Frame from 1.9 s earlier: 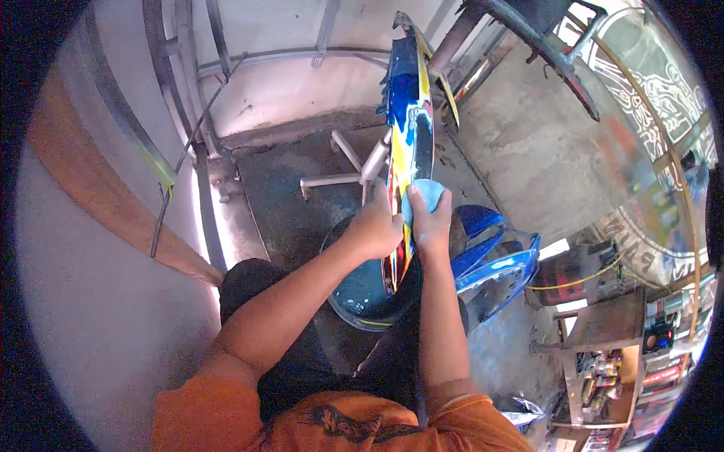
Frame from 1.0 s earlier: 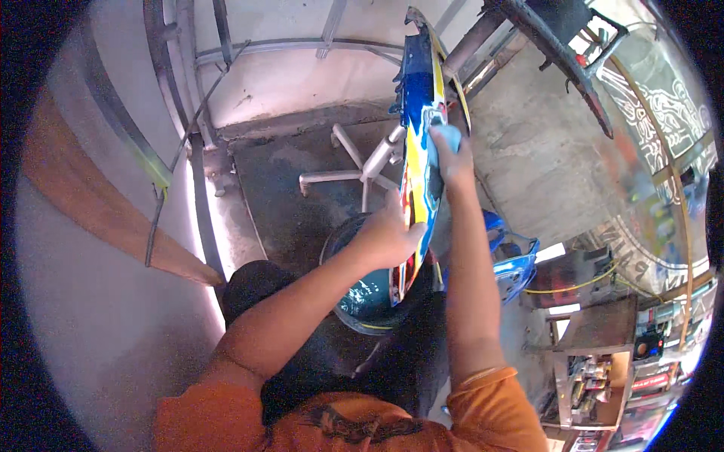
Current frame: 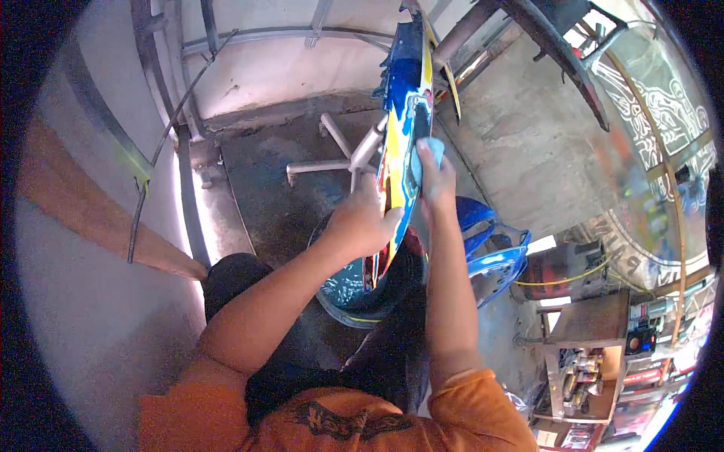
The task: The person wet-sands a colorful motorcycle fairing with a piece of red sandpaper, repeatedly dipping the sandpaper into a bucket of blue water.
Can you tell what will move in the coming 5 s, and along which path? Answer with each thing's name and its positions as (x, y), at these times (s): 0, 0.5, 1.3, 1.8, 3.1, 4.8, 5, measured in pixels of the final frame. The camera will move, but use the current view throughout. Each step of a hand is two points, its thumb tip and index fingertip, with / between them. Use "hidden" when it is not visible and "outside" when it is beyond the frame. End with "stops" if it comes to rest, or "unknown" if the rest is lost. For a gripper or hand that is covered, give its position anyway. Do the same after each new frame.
light blue sanding pad: (427, 155) (430, 112) (421, 152) (422, 170) (419, 124) (398, 199) (407, 201)
right hand: (418, 147)/(415, 151) (423, 98)/(430, 113) (411, 140)/(426, 139) (413, 162)/(416, 164) (413, 126)/(430, 127) (411, 181)/(418, 177) (410, 201)/(414, 193)

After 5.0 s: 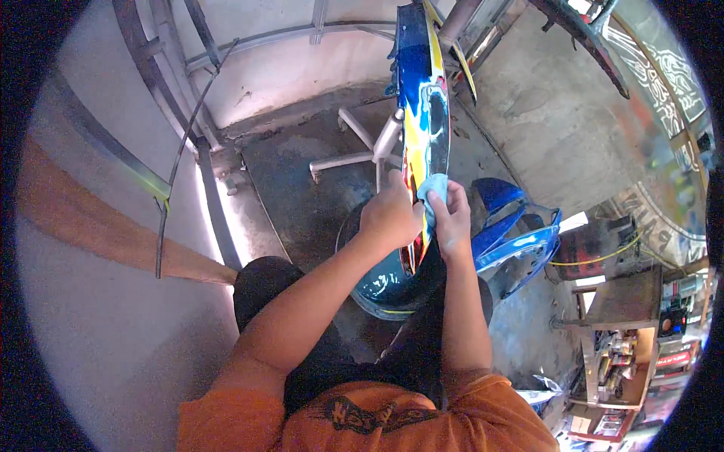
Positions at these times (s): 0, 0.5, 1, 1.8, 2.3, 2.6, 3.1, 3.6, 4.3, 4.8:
light blue sanding pad: (433, 189) (437, 128) (441, 195) (437, 183) (440, 114) (433, 193) (444, 99) (439, 163) (437, 196) (440, 111)
left hand: (420, 207)/(396, 184) (414, 206)/(392, 185) (415, 207)/(395, 184) (416, 215)/(398, 191) (416, 210)/(396, 181) (410, 213)/(394, 191) (414, 213)/(393, 187) (426, 226)/(399, 187) (434, 224)/(404, 187) (431, 195)/(394, 178)
right hand: (436, 189)/(440, 180) (427, 124)/(449, 124) (434, 188)/(452, 185) (431, 176)/(448, 183) (431, 111)/(449, 116) (431, 183)/(448, 195) (435, 90)/(445, 99) (435, 154)/(439, 159) (435, 186)/(432, 190) (441, 103)/(440, 115)

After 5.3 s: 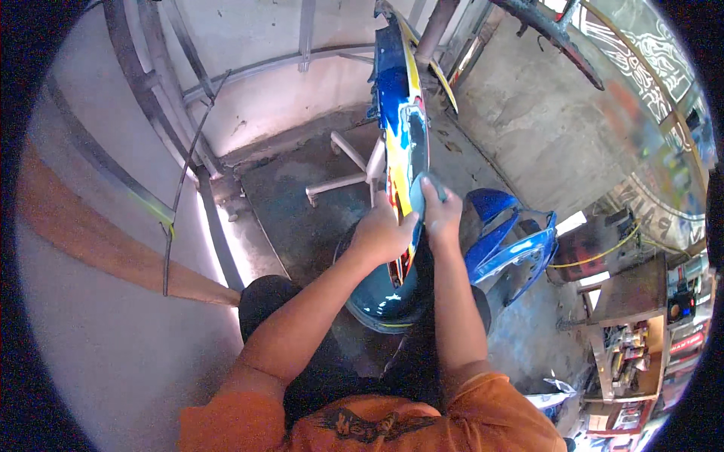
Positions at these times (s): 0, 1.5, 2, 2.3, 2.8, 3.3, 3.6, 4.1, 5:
light blue sanding pad: (424, 191) (433, 213) (430, 122) (427, 207) (419, 119) (421, 172) (418, 113) (422, 213) (421, 215)
right hand: (424, 182)/(422, 187) (433, 203)/(427, 211) (426, 114)/(427, 125) (425, 196)/(426, 200) (413, 112)/(427, 119) (414, 161)/(428, 167) (411, 108)/(429, 115) (418, 204)/(427, 216) (418, 205)/(422, 210)

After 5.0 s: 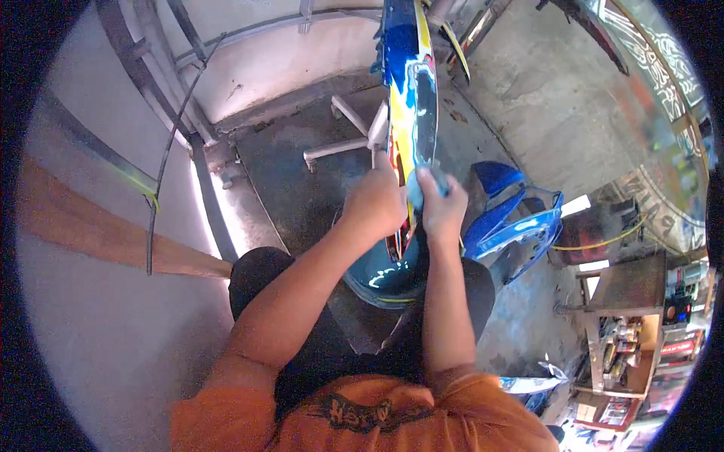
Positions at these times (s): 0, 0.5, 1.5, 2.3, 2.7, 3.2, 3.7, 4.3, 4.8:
light blue sanding pad: (425, 184) (429, 76) (431, 106) (431, 122) (432, 115) (436, 146) (439, 90) (439, 78) (440, 139)
right hand: (423, 174)/(427, 179) (425, 66)/(431, 73) (426, 97)/(431, 104) (431, 108)/(430, 112) (432, 102)/(427, 105) (435, 130)/(427, 128) (439, 78)/(435, 81) (433, 67)/(431, 73) (438, 127)/(435, 129)

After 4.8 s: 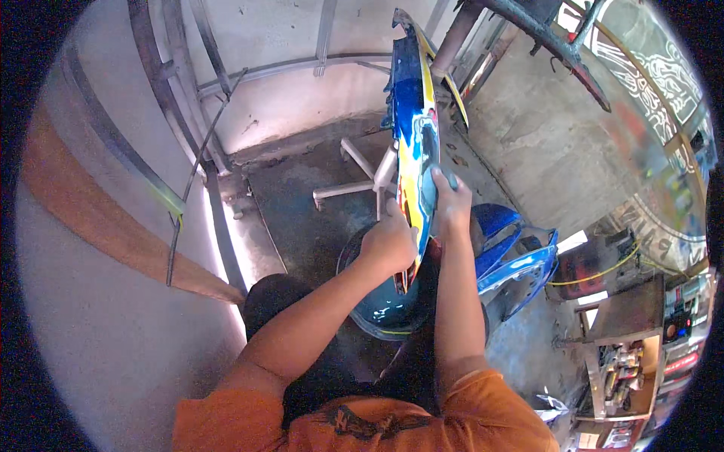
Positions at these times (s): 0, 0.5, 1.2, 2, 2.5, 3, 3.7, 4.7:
light blue sanding pad: (438, 182) (432, 148) (433, 128) (442, 128) (436, 214) (429, 137) (429, 122) (434, 169)
right hand: (436, 171)/(434, 173) (426, 143)/(431, 147) (428, 119)/(429, 123) (443, 121)/(444, 128) (432, 202)/(431, 203) (423, 127)/(428, 134) (425, 113)/(429, 120) (423, 160)/(439, 166)

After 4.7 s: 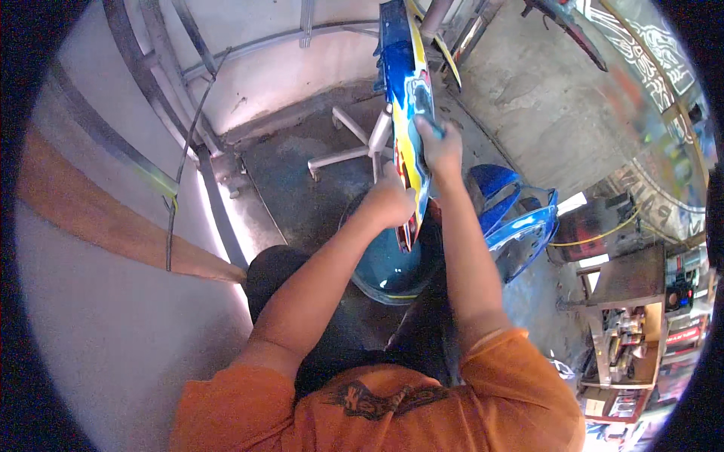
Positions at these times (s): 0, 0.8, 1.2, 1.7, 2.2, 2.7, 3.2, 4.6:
light blue sanding pad: (429, 131) (432, 140) (429, 97) (434, 140) (433, 151) (424, 98) (433, 141) (428, 154)
right hand: (417, 123)/(434, 128) (421, 138)/(425, 134) (419, 94)/(427, 94) (424, 131)/(428, 131) (422, 143)/(426, 144) (414, 92)/(422, 98) (422, 133)/(428, 137) (418, 147)/(427, 155)

